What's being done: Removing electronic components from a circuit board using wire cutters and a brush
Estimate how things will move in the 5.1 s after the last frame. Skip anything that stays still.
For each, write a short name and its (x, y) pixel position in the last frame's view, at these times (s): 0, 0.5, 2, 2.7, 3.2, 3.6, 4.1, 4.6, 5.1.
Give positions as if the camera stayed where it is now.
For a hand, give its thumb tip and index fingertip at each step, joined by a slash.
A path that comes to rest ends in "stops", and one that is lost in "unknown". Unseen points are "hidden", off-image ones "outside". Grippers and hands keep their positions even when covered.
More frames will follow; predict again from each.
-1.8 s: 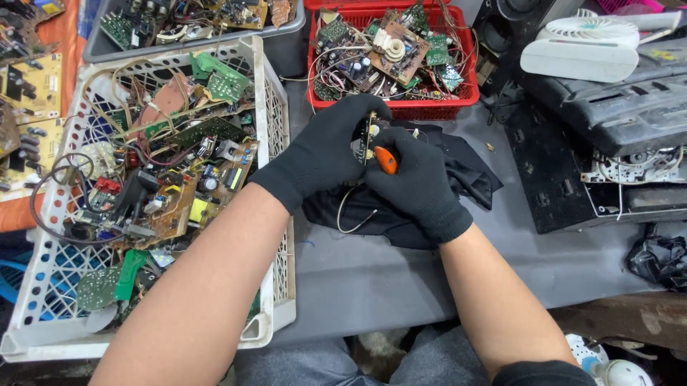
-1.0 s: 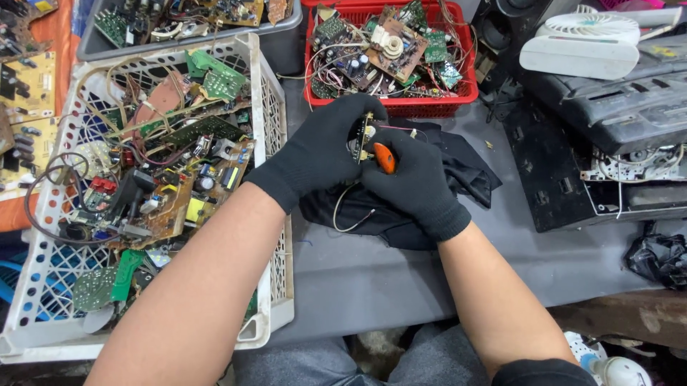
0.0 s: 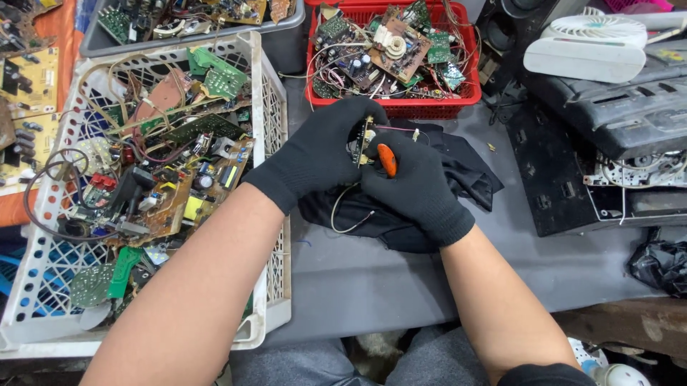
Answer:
orange-handled brush: (388, 162) (387, 163) (381, 167) (394, 165) (391, 170) (386, 169) (385, 169) (397, 165) (411, 149)
narrow green circuit board: (365, 143) (364, 143) (364, 148) (366, 145) (366, 150) (363, 147) (362, 152) (356, 128) (359, 132)
bunch of small boards joined by wires: (349, 191) (349, 192) (344, 195) (341, 196) (338, 201) (338, 197) (347, 202) (351, 187) (360, 184)
left hand: (364, 167)/(387, 115) (368, 169)/(386, 115) (375, 175)/(388, 116) (374, 171)/(391, 114) (372, 180)/(392, 121) (369, 178)/(389, 120) (363, 175)/(379, 147) (367, 151)/(372, 105) (376, 170)/(368, 106)
right hand: (365, 172)/(369, 150) (363, 172)/(369, 149) (362, 176)/(367, 156) (367, 171)/(374, 155) (366, 175)/(371, 160) (366, 177)/(371, 158) (372, 185)/(372, 172) (374, 169)/(368, 148) (379, 146)/(374, 140)

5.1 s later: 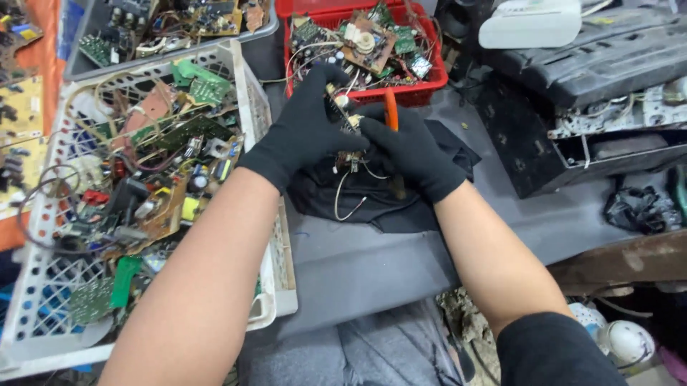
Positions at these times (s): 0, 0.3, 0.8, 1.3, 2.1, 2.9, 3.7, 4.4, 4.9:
orange-handled brush: (393, 122) (392, 133) (386, 141) (382, 139) (420, 115) (410, 123) (405, 129) (423, 125) (416, 132)
narrow green circuit board: (343, 109) (338, 124) (345, 140) (347, 130) (331, 119) (326, 90) (323, 122) (323, 173) (320, 179)
bunch of small boards joined by wires: (350, 160) (348, 159) (342, 180) (346, 171) (374, 147) (362, 151) (364, 155) (363, 154) (360, 143)
left hand: (364, 143)/(349, 85) (352, 147)/(352, 86) (362, 173)/(344, 137) (353, 149)/(364, 76) (344, 140)/(344, 98) (345, 95)/(349, 73) (315, 131)/(326, 124) (338, 170)/(343, 155) (348, 125)/(361, 107)
right hand: (363, 122)/(357, 119) (366, 130)/(355, 123) (365, 137)/(353, 130) (360, 135)/(365, 141) (391, 112)/(405, 135) (383, 115)/(380, 122) (381, 117)/(381, 122) (396, 106)/(389, 116) (401, 104)/(394, 111)

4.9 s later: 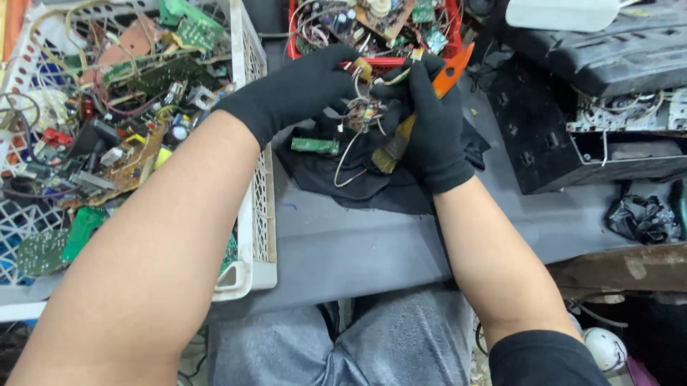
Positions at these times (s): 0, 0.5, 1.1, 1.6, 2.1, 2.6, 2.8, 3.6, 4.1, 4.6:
orange-handled brush: (427, 103) (407, 105) (399, 128) (415, 120) (432, 116) (486, 75) (483, 71) (414, 102) (407, 107) (407, 102)
bunch of small boards joined by wires: (363, 109) (351, 120) (344, 121) (362, 101) (362, 99) (361, 98) (356, 100) (370, 103) (369, 112) (363, 125)
left hand: (352, 86)/(369, 70) (354, 77)/(371, 72) (348, 78)/(370, 74) (363, 90)/(372, 67) (356, 78)/(360, 49) (361, 77)/(371, 60) (359, 76)/(371, 59) (380, 98)/(389, 60) (378, 105)/(381, 77) (381, 103)/(389, 97)
right hand: (416, 67)/(406, 76) (368, 107)/(364, 71) (389, 77)/(382, 109) (430, 70)/(426, 46) (462, 63)/(464, 52) (479, 48)/(466, 32) (470, 52)/(472, 31) (390, 82)/(388, 77) (385, 86)/(391, 84) (383, 89)/(388, 111)

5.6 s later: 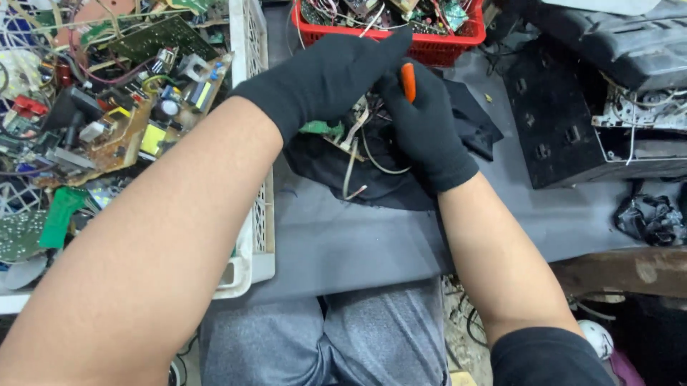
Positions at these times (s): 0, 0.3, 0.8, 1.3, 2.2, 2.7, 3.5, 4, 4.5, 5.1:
orange-handled brush: (409, 86) (409, 87) (402, 90) (412, 78) (435, 79) (465, 67) (447, 89) (452, 69) (443, 80) (430, 71)
bunch of small boards joined by wires: (360, 120) (350, 127) (344, 133) (348, 127) (360, 87) (374, 82) (373, 70) (381, 83) (378, 81) (374, 92)
left hand: (354, 81)/(409, 35) (361, 78)/(370, 75) (357, 69)/(361, 68) (358, 64)/(371, 49) (345, 46)/outside (352, 49)/(399, 11) outside/(341, 32) (397, 34)/(392, 57) (403, 25)/(392, 57) (398, 47)/(406, 58)
right hand: (384, 74)/(382, 90) (382, 77)/(392, 103) (381, 80)/(395, 106) (385, 70)/(384, 94) (405, 62)/(398, 76) (446, 40)/(425, 56) (470, 43)/(454, 41) (427, 44)/(415, 53) (418, 62)/(418, 28) (391, 61)/(398, 86)

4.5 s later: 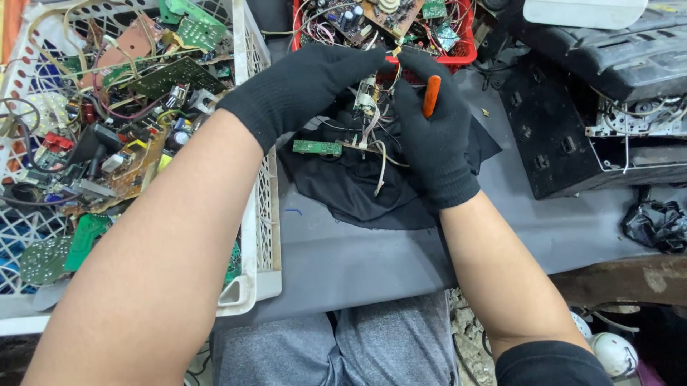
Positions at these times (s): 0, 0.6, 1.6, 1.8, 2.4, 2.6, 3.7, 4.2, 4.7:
orange-handled brush: (430, 101) (417, 93) (406, 97) (407, 96) (414, 94) (412, 97) (416, 97) stops
bunch of small boards joined by wires: (368, 105) (365, 116) (367, 134) (363, 134) (372, 119) stops
left hand: (386, 56)/(381, 82) (384, 74)/(394, 83) (393, 78)/(360, 107) (389, 77)/(377, 100) (374, 139)/(397, 79) (366, 137)/(394, 84) (369, 133)/(383, 91) (364, 128)/(388, 86) (367, 128)/(393, 80)
right hand: (405, 86)/(403, 55) (380, 86)/(388, 108) (378, 99)/(380, 113) (377, 94)/(386, 112) (382, 95)/(398, 115) (377, 96)/(394, 118) (376, 101)/(378, 117) (385, 90)/(392, 118) (380, 100)/(370, 104)

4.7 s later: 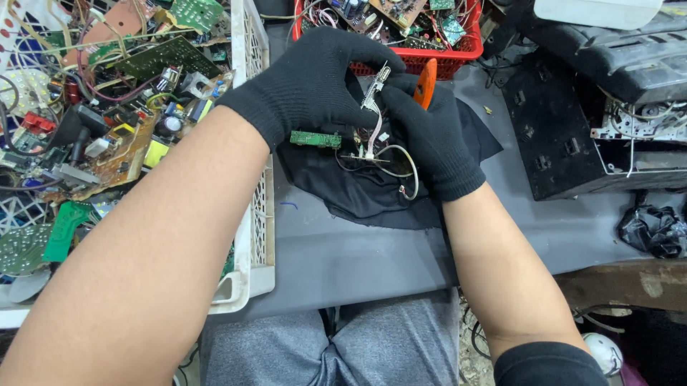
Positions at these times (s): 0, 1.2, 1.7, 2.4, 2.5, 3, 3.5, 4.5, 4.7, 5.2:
orange-handled brush: (425, 90) (413, 95) (405, 98) (409, 99) (408, 100) (410, 97) (410, 99) stops
left hand: (370, 120)/(400, 70) (364, 110)/(397, 71) (369, 116)/(380, 69) (363, 116)/(383, 80) stops
right hand: (385, 91)/(375, 96) (381, 95)/(388, 91) (377, 95)/(383, 90) (382, 101)/(381, 98) (379, 100)/(382, 106) (385, 99)/(386, 104) (383, 98)/(385, 102) (382, 102)/(383, 99) (380, 102)/(382, 102) (383, 103)/(384, 107)

